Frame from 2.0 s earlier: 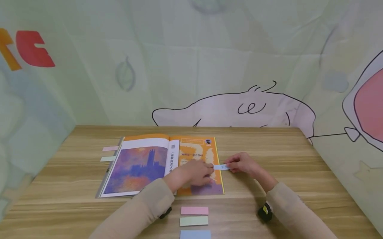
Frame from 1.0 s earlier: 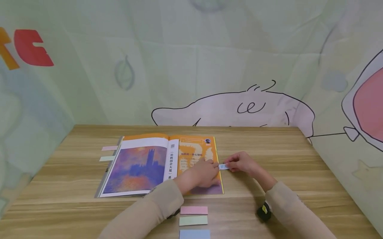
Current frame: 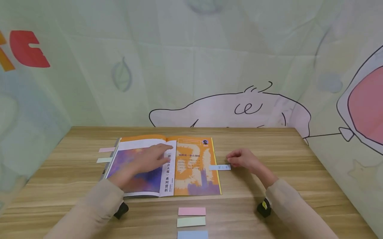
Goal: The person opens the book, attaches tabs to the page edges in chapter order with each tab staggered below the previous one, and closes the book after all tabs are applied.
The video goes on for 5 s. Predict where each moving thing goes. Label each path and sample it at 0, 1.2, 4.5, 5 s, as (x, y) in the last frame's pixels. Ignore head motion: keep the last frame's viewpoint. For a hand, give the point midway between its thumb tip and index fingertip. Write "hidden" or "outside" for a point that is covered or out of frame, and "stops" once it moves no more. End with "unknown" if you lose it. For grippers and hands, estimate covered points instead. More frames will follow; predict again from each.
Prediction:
left hand: (165, 152) (94, 166) (98, 177) (96, 174)
right hand: (219, 158) (191, 158) (146, 181) (145, 181)

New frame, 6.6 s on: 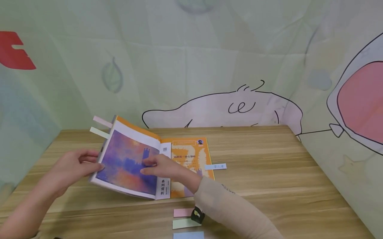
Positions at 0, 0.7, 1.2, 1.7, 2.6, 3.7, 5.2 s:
purple illustrated art book: (157, 165) (161, 163) (166, 163) (174, 166) (183, 165) (185, 160) (187, 165)
left hand: (96, 159) (112, 150) (128, 146) (151, 146) (181, 150) (191, 170) (174, 186)
right hand: (135, 165) (133, 159) (141, 153) (156, 146) (177, 142) (188, 147) (203, 165)

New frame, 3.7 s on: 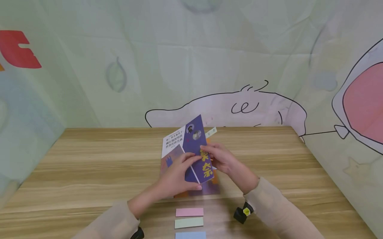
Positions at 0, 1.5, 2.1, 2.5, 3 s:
left hand: (194, 170) (177, 186) (177, 186) (176, 177) (178, 165)
right hand: (191, 147) (206, 165) (209, 168) (208, 161) (177, 165)

